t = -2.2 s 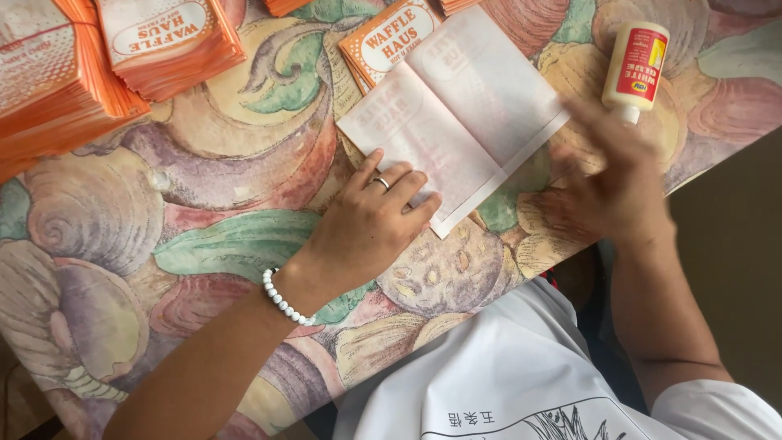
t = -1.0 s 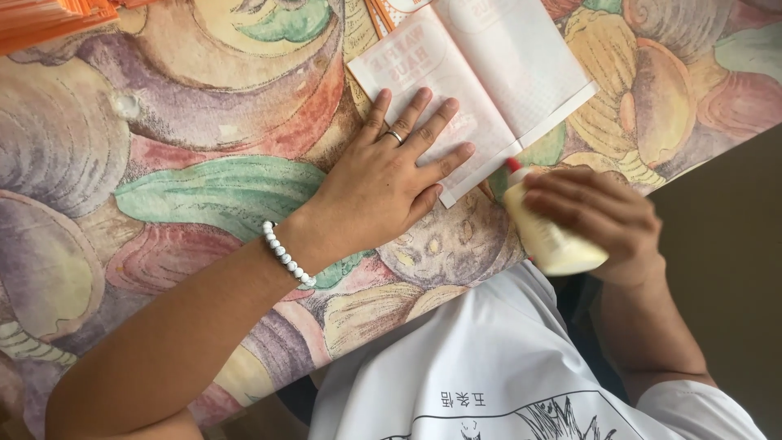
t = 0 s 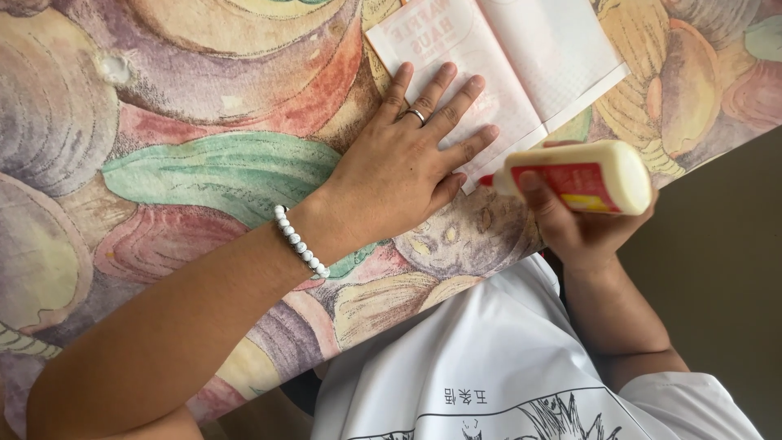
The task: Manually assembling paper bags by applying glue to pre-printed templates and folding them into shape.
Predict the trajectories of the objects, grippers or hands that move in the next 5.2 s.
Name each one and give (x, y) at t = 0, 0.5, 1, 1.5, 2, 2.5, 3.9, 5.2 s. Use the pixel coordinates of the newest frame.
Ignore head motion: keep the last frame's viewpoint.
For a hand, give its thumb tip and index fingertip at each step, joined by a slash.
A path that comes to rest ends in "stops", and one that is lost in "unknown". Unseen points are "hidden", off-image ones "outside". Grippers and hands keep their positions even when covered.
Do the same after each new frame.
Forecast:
white glue bottle with red tip: (574, 180) (576, 183) (645, 140) (652, 129) (651, 135) (678, 121) (631, 173) (651, 151)
orange and white Waffle Haus paper bag template: (501, 71) (503, 71) (503, 71) (500, 72) (502, 71) (509, 68) (521, 65) (519, 72)
left hand: (470, 179)/(495, 130) (470, 177)/(495, 130) (468, 176)/(499, 129) (469, 176)/(500, 127) (467, 176)/(498, 127) (467, 173)/(502, 122) (514, 180)/(534, 135) (487, 186)/(531, 134)
right hand: (528, 168)/(556, 164) (531, 172)/(556, 158) (610, 120)/(623, 123) (619, 108)/(633, 125) (619, 115)/(633, 118) (642, 109)/(701, 125) (574, 161)/(599, 158) (599, 134)/(632, 138)

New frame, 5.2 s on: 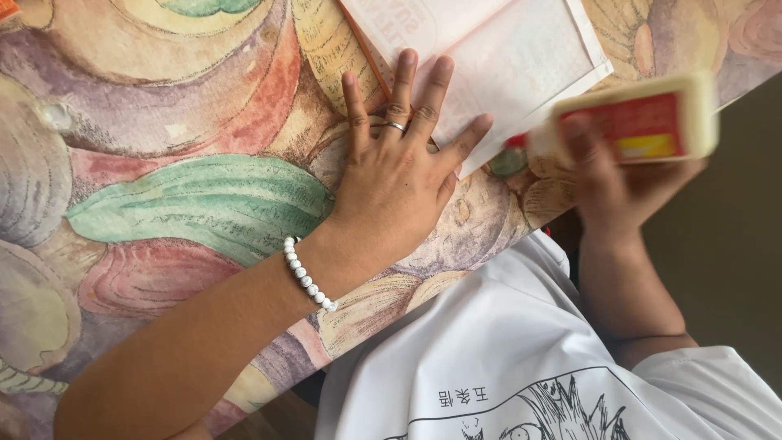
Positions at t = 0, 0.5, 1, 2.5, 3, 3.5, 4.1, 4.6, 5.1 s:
white glue bottle with red tip: (626, 123) (693, 90) (731, 63) outside outside stops
orange and white Waffle Haus paper bag template: (477, 51) (471, 47) (473, 42) (464, 36) (480, 61) (510, 145) (543, 269) (504, 100) (514, 115)
left hand: (461, 178)/(500, 117) (456, 179)/(496, 116) (455, 178)/(494, 116) (447, 178)/(479, 134) (431, 163)/(468, 148) outside/(373, 26) (484, 192)/(493, 174) (407, 93)/(403, 89) (494, 91)/(496, 45)
right hand: (573, 108)/(613, 106) (644, 67)/(683, 79) (691, 40)/(707, 74) outside (525, 32)/outside (604, 94)/(601, 79) (633, 164)/(608, 149) outside (525, 112)/outside

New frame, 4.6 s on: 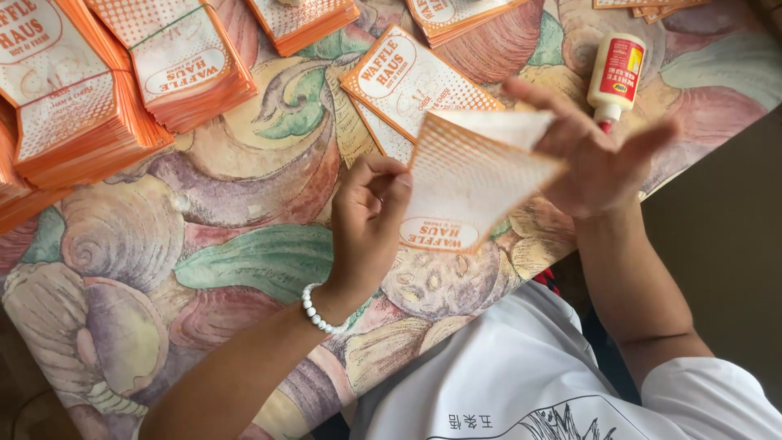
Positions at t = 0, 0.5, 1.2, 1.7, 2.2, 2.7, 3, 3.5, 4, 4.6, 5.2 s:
orange and white Waffle Haus paper bag template: (470, 181) (470, 190) (469, 208) (465, 189) (476, 204) (475, 182) (473, 181) (479, 188) (477, 186) (475, 189) (487, 202)
left hand: (407, 179)/(405, 177) (444, 179)/(446, 155) (439, 196)/(445, 181) (394, 170)/(405, 149) (438, 185)/(427, 187) (406, 164)/(408, 158) (398, 158)/(407, 154) (402, 159)/(409, 170) (401, 159)/(408, 165) (404, 162)/(411, 169) (415, 182)/(421, 191)
right hand: (678, 128)/(507, 87) (485, 188)/(532, 96) (481, 210)/(506, 131) (507, 238)/(508, 126) (506, 213)/(512, 121) (530, 177)/(578, 95) (554, 150)/(597, 83) (548, 140)/(576, 88) (548, 137)/(566, 93) (546, 142)/(569, 101) (539, 136)/(553, 103)

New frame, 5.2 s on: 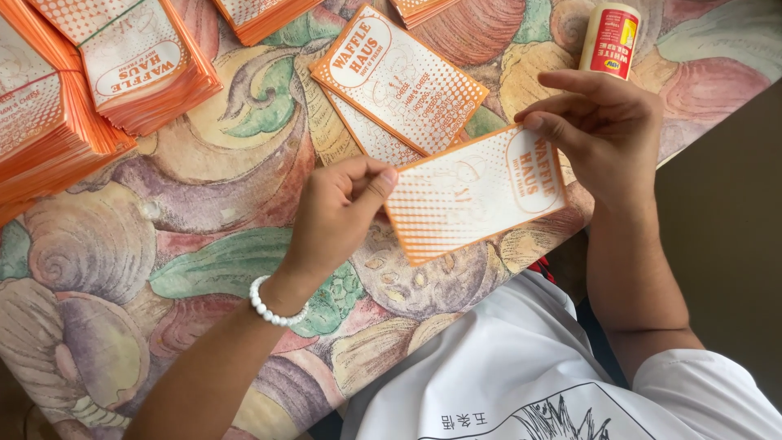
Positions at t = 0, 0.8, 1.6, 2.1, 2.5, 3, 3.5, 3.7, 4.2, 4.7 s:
white glue bottle with red tip: (610, 43) (610, 43) (610, 43) (610, 43) (610, 43) (610, 43) (610, 43) (610, 43) (610, 54) (598, 160)
orange and white Waffle Haus paper bag template: (474, 193) (478, 213) (489, 207) (490, 209) (525, 224) outside outside stops
left hand: (395, 176)/(403, 185) (426, 275)/(434, 219) (426, 268)/(436, 222) (433, 273)/(447, 216) (473, 331)/(501, 279) (454, 284)/(466, 251) (443, 266)/(455, 243) (455, 242)/(460, 230) (567, 139)/(614, 98) (617, 184)/(614, 171)
right hand: (528, 120)/(541, 82) (512, 165)/(499, 157) (542, 134)/(540, 140) (591, 177)/(572, 161) (533, 272)/(574, 205) (669, 2)/outside outside outside outside outside

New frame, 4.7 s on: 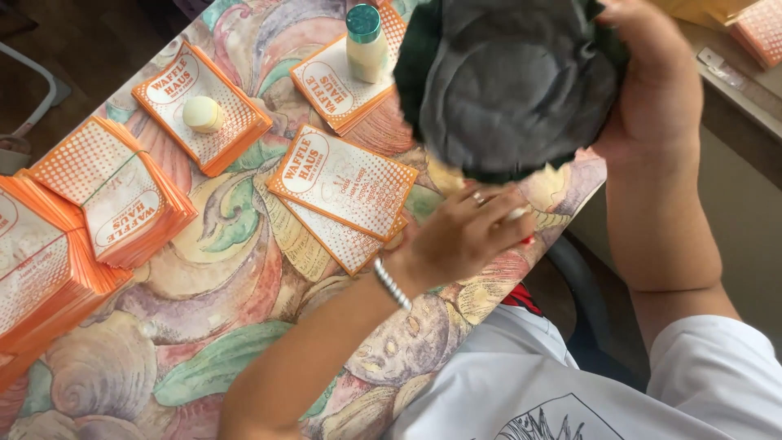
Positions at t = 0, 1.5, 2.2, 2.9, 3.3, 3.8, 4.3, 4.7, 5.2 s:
white glue bottle with red tip: (507, 218) (467, 226) hidden hidden hidden (476, 242) (479, 254) (476, 255) (472, 256)
dark green round cloth rag: (507, 83) (465, 202) (453, 221) (453, 210) (447, 210) (513, 221) (513, 186) (469, 226) hidden
left hand: (531, 233)/(524, 223) (489, 235)/(486, 231) (486, 236)/(479, 231) (490, 247)/(486, 229) (489, 238)/(487, 220) (503, 259)/(498, 232) (518, 276)/(495, 246) (515, 278)/(494, 244) (502, 270)/(496, 241)
right hand: (604, 7)/(566, 14) (502, 197)/(497, 207) (475, 235)/(476, 226) (491, 248)/(476, 215) (477, 221)/(474, 211) (507, 175)/(529, 184) (564, 172)/(575, 171) (517, 259)/(505, 244) unknown

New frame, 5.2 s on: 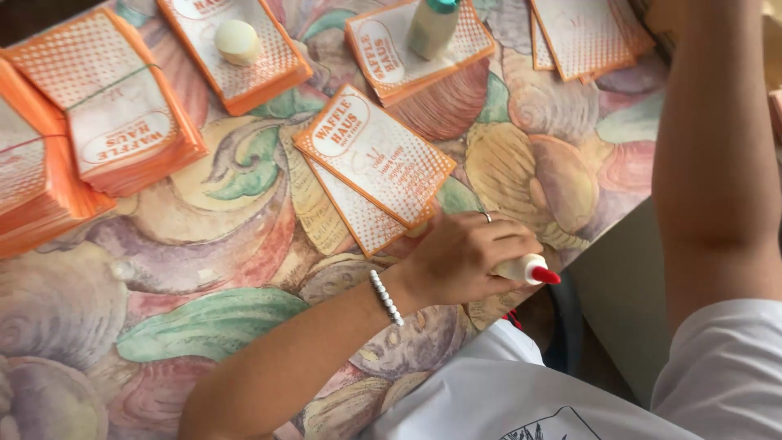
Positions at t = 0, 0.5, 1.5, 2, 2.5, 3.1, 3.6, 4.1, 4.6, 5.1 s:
white glue bottle with red tip: (511, 263) (521, 239) (578, 142) (543, 175) (478, 170) (471, 216) (500, 185) (492, 221) (484, 265) (458, 281)
orange and white Waffle Haus paper bag template: (374, 155) (374, 155) (383, 152) (404, 163) (363, 167) (406, 167) (389, 188) (380, 209) (368, 218) (370, 224)
left hand: (538, 283)/(540, 253) (531, 247)/(547, 221) (425, 198)/(430, 208) (449, 186)/(430, 193) (376, 226)/(398, 204) (398, 217)/(418, 187) (375, 269)/(367, 260) (374, 286)/(399, 246) (384, 298)/(401, 254) (387, 303)/(415, 233)

